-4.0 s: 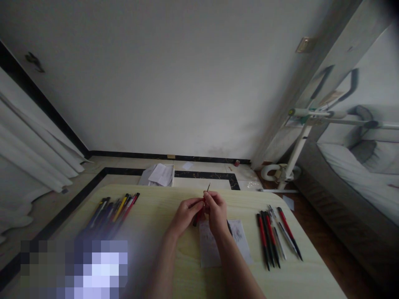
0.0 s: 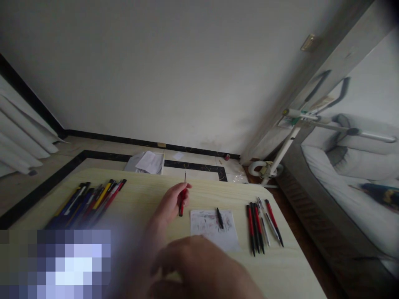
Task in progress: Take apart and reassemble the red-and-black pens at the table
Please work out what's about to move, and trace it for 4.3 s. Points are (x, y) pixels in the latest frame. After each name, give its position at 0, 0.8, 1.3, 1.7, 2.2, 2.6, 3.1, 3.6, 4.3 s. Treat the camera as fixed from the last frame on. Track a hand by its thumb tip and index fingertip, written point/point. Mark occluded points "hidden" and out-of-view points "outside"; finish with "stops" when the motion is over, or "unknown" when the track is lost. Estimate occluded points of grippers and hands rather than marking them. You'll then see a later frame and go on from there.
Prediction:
red pen barrel with ink refill: (183, 200) (182, 201) (182, 201) (182, 201) (182, 202) (182, 202) (180, 203) (186, 209) (186, 207)
left hand: (187, 185)/(191, 188) (185, 185)/(189, 188) (187, 184)/(190, 187) (186, 185)/(190, 188) (186, 184)/(190, 187) (185, 184)/(189, 187) (184, 183)/(186, 187) (194, 190)/(194, 195) (195, 194)/(195, 198)

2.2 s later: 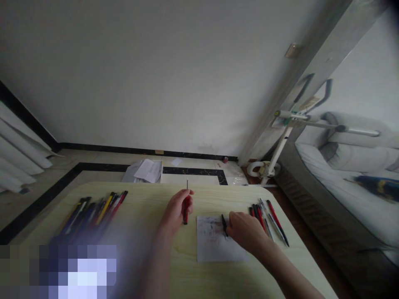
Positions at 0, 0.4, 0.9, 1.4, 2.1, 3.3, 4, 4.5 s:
left hand: (189, 191)/(192, 194) (188, 191)/(192, 194) (187, 191)/(189, 194) (197, 197)/(198, 201) (199, 200)/(198, 204) (198, 199)/(198, 204) (195, 195)/(197, 201) (195, 192)/(198, 197)
right hand: (233, 225)/(233, 226) (230, 221)/(229, 224) (204, 186)/(205, 191) (210, 184)/(209, 187) (210, 184)/(208, 188) (205, 186)/(206, 188) (198, 191)/(198, 190) (197, 192)/(197, 192)

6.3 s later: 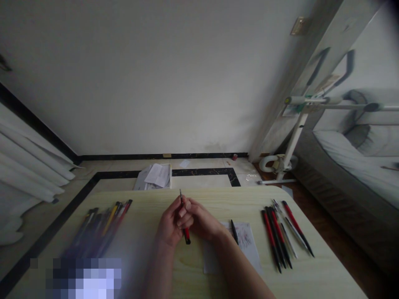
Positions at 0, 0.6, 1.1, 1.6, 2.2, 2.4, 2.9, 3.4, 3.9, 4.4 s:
left hand: (182, 200)/(186, 203) (182, 201)/(186, 204) (182, 203)/(185, 205) (183, 203)/(188, 208) (183, 202)/(186, 210) (183, 202)/(186, 210) (184, 200)/(185, 205) (186, 201)/(188, 200) (189, 202)/(191, 200) (190, 202)/(192, 200)
right hand: (186, 204)/(182, 212) (185, 211)/(184, 205) (187, 212)/(182, 206) (185, 216)/(186, 208) (183, 219)/(186, 209) (183, 222)/(186, 208) (182, 224)/(184, 207) (182, 223)/(183, 216) (180, 220)/(183, 216) (180, 217)/(183, 214)

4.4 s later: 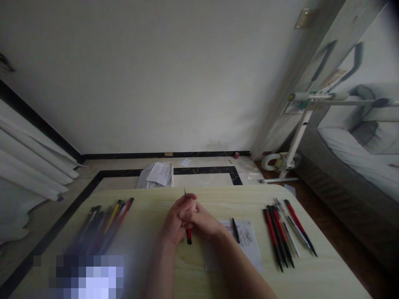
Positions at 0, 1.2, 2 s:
left hand: (191, 200)/(193, 198) (194, 209)/(190, 204) (193, 207)/(188, 204)
right hand: (180, 216)/(184, 213) (190, 203)/(179, 207) (190, 210)/(184, 204)

